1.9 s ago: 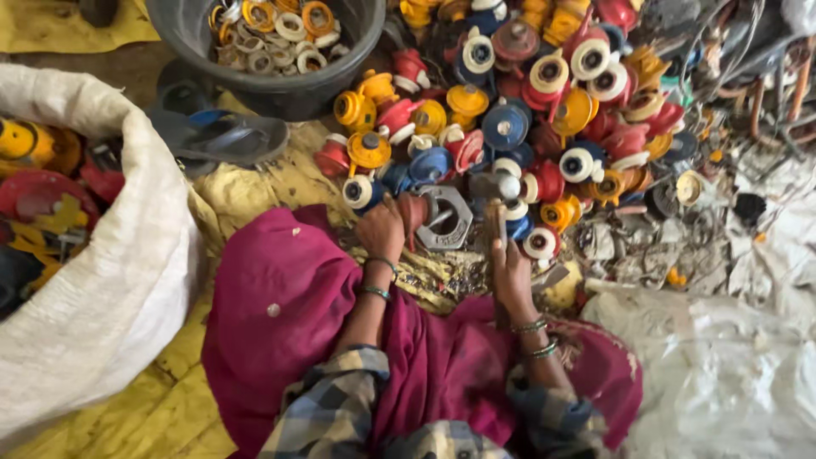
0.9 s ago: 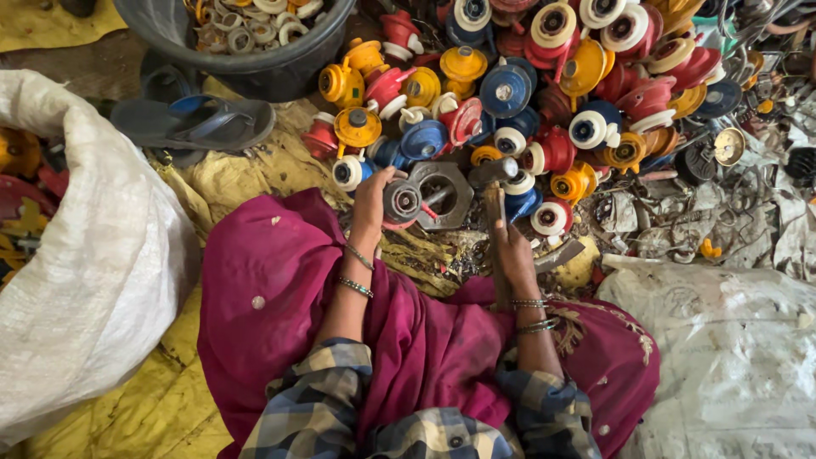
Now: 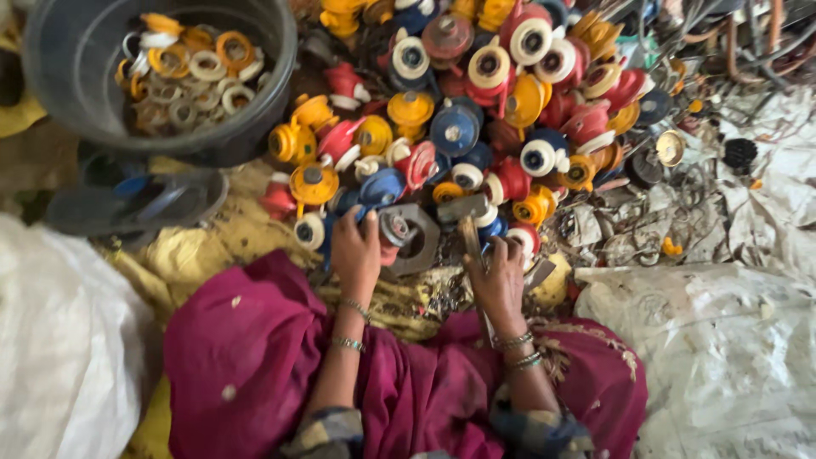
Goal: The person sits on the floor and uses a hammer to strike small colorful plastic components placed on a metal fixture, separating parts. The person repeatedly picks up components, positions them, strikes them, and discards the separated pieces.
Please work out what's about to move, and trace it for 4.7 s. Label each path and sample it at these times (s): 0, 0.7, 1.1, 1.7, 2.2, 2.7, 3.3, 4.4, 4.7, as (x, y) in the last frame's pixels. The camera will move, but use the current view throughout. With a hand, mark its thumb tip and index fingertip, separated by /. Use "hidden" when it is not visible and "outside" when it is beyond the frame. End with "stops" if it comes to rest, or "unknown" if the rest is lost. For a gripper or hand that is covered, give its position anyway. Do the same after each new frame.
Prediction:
red gas regulator with grey metal end: (393, 236) (383, 225) (378, 226) (381, 237) (383, 239) (385, 244) (385, 241) (354, 149) (360, 140)
blue-grey gas regulator: hidden hidden hidden (586, 97) (603, 192) (566, 215) (584, 224) (584, 220) (531, 258)
red gas regulator with white cap: hidden hidden hidden (562, 128) (545, 176) (530, 217) (541, 229) (605, 245) (605, 245)
left hand: (372, 213)/(360, 210) (344, 211)/(362, 202) (342, 212)/(360, 205) (341, 209)/(355, 206) (362, 226)/(350, 210) (369, 236)/(346, 212) (390, 251)/(360, 211) (385, 184)/(375, 156) (411, 134)/(405, 108)
right hand: (470, 255)/(496, 232) (563, 18)/outside (566, 23)/(568, 18) (618, 92)/(627, 91) (600, 209)/(607, 216) (578, 225)/(587, 228) (592, 236)/(606, 242) (594, 237)/(606, 238) (547, 254)/(557, 251)

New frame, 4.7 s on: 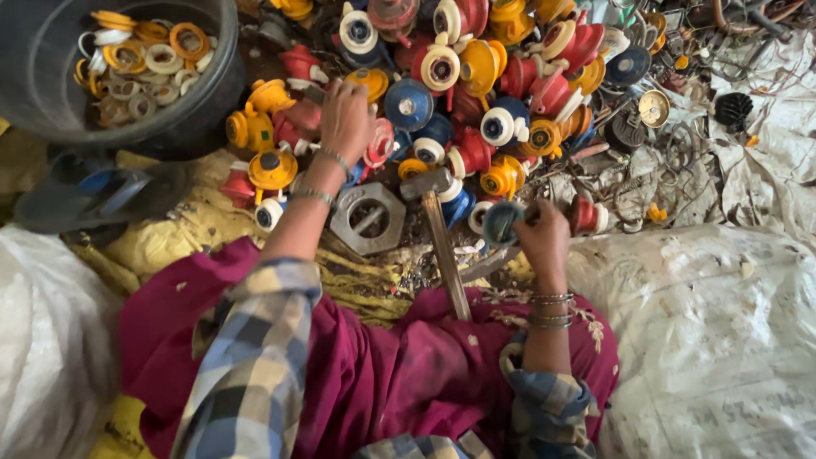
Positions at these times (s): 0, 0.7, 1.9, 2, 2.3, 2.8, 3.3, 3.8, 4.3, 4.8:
hammer with wooden handle: (437, 232) (437, 232) (437, 232) (437, 232) (437, 232) (437, 232) (437, 232) (433, 222) (428, 233) (400, 216)
blue-grey gas regulator: (504, 224) (502, 227) (387, 215) (387, 217) (406, 219) (399, 239) (341, 228) (340, 217) (347, 217) (348, 219)
white plastic ring: hidden hidden (404, 227) (405, 229) (423, 229) (392, 228) (359, 227) (354, 209) (360, 213) (361, 213)
left hand: (373, 105)/(364, 79) (343, 66)/(342, 73) (377, 220)/(386, 208) (377, 222)/(387, 210) (397, 230)/(397, 222) (410, 274)/(396, 202) (351, 227)/(335, 217) (360, 236)/(340, 236) (354, 229)/(345, 238) (356, 236)/(346, 245)
right hand: (520, 220)/(529, 216) (520, 224)/(533, 219) (424, 237)/(426, 214) (401, 249)/(422, 208) (401, 244)/(432, 208) (434, 231)/(419, 248) (451, 241)/(467, 235) (443, 242)/(448, 250) (429, 253)/(437, 242) (417, 263)/(425, 242)

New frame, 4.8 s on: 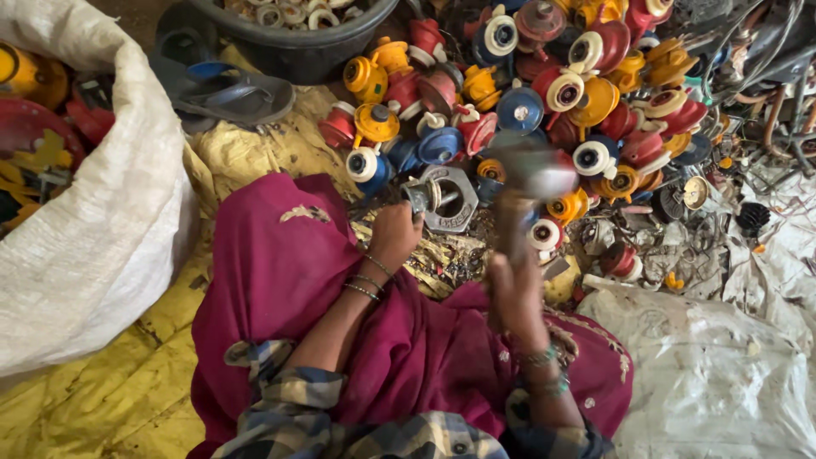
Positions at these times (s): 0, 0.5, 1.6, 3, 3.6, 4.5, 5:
hammer with wooden handle: (518, 207) (604, 184) (481, 231) (533, 211) (575, 219) (458, 215) (582, 206)
white plastic ring: (433, 195) (434, 199) (529, 299) stops
left hand: (422, 215)/(408, 219) (423, 215)/(408, 221) (415, 199)/(414, 194) (412, 198)/(407, 197) (412, 197)/(407, 196) (417, 191)/(413, 194) (416, 191)/(410, 194)
right hand: (492, 256)/(501, 240) (538, 247)/(534, 235) (481, 258)/(476, 268) (511, 264)/(512, 253) (535, 265)/(537, 249) (470, 253)/(480, 249) (530, 253)/(528, 240)

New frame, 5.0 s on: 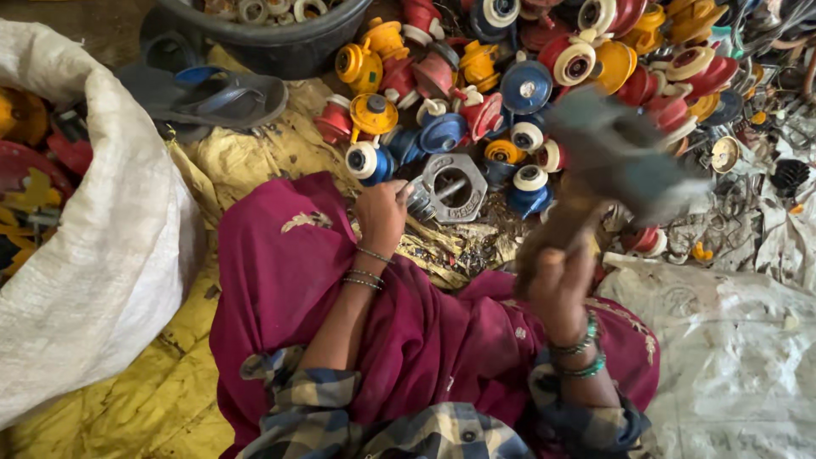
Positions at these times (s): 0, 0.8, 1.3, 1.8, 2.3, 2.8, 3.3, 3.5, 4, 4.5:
hammer with wooden handle: (590, 194) (515, 228) stops
blue-grey gas regulator: (417, 198) (427, 172) (441, 182) (412, 159) (423, 169) (429, 174) (429, 165) (426, 155) (433, 171) (435, 192)
left hand: (413, 183)/(408, 186) (402, 168)/(408, 163) (407, 166)/(418, 164) (384, 161)/(397, 163) (394, 170)/(401, 173) (403, 168)/(411, 173) (398, 158)/(412, 156) (394, 158)/(405, 152) (408, 167)/(418, 166) (437, 201)/(443, 196)
right hand: (536, 246)/(533, 231) (516, 244)/(520, 254) (474, 219)/(448, 209) (459, 239)/(435, 253) (470, 236)/(451, 245) (489, 233)/(474, 241) (488, 231)/(464, 239) (487, 231)/(464, 239) (487, 233)/(468, 241) (493, 233)/(477, 240)

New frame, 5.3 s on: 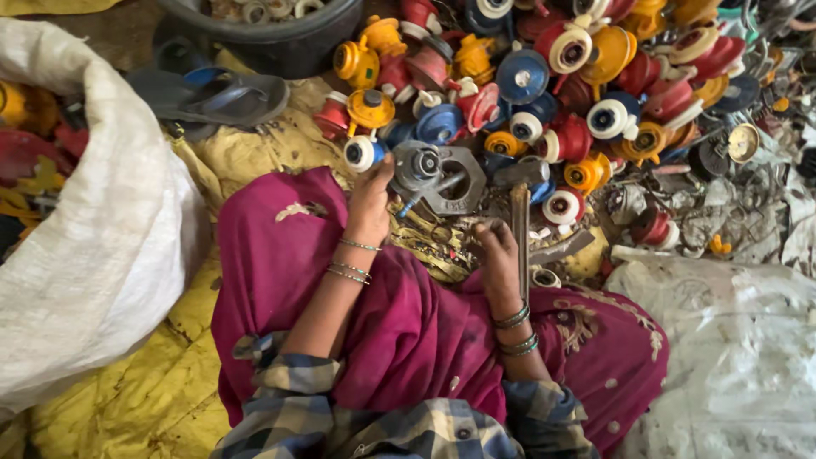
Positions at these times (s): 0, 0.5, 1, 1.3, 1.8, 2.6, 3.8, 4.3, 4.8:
blue-grey gas regulator: (417, 168) (412, 170) (111, 142) (54, 167) outside outside hidden hidden hidden
white plastic ring: (544, 278) (544, 278) (544, 278) (544, 278) (544, 278) (544, 278) (544, 278) (552, 304) (582, 250)
left hand: (389, 158)/(401, 162) (371, 160)/(391, 159) (58, 224)/(98, 203) outside (244, 112)/(226, 93) (289, 119)/(289, 112) (400, 152)/(401, 149) (405, 162)/(404, 159) (439, 188)/(442, 173)
right hand: (480, 228)/(481, 231) (437, 242)/(440, 220) (436, 251)/(442, 242) (437, 251)/(444, 241) (444, 259)/(437, 245) unknown

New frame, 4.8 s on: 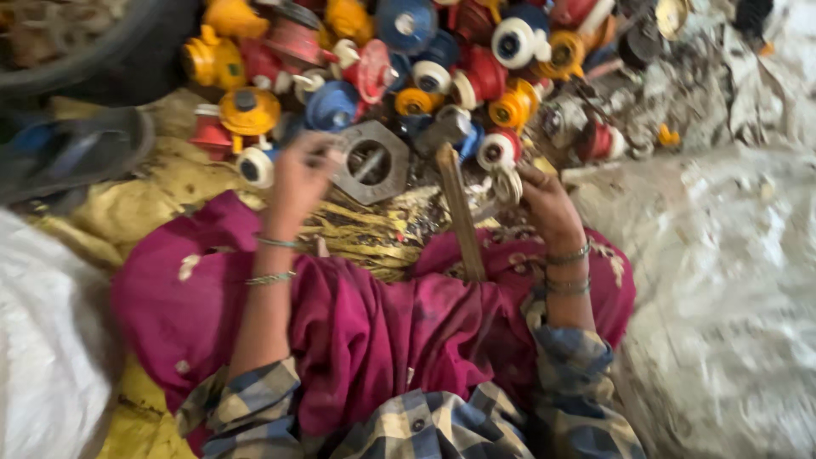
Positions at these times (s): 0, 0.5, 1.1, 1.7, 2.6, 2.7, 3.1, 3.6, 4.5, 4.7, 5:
red gas regulator with white cap: (599, 142) (599, 142) (599, 142) (599, 142) (599, 142) (600, 133) (607, 129) (490, 190) (328, 158) (344, 160) (351, 160)
white plastic ring: (506, 185) (412, 174) hidden hidden hidden hidden hidden hidden hidden hidden hidden
left hand: (345, 163)/(343, 146) (408, 188)/(407, 167) (331, 122)/(311, 100) (317, 119)/(314, 110) (306, 114)/(299, 109) (305, 114)/(299, 108) (307, 108)/(301, 100) (420, 207)/(407, 147) (296, 150)/(313, 146) (327, 150)/(325, 148) (325, 146)/(331, 140)
right hand: (516, 192)/(505, 177) (478, 194)/(466, 197) (485, 181)/(475, 179) (481, 180)/(471, 177) (587, 123)/(603, 114) (585, 128)/(613, 115) (607, 122)/(625, 116) (518, 158)/(488, 160) (481, 172)/(472, 170) (475, 180)/(483, 173) (460, 179)/(451, 188)

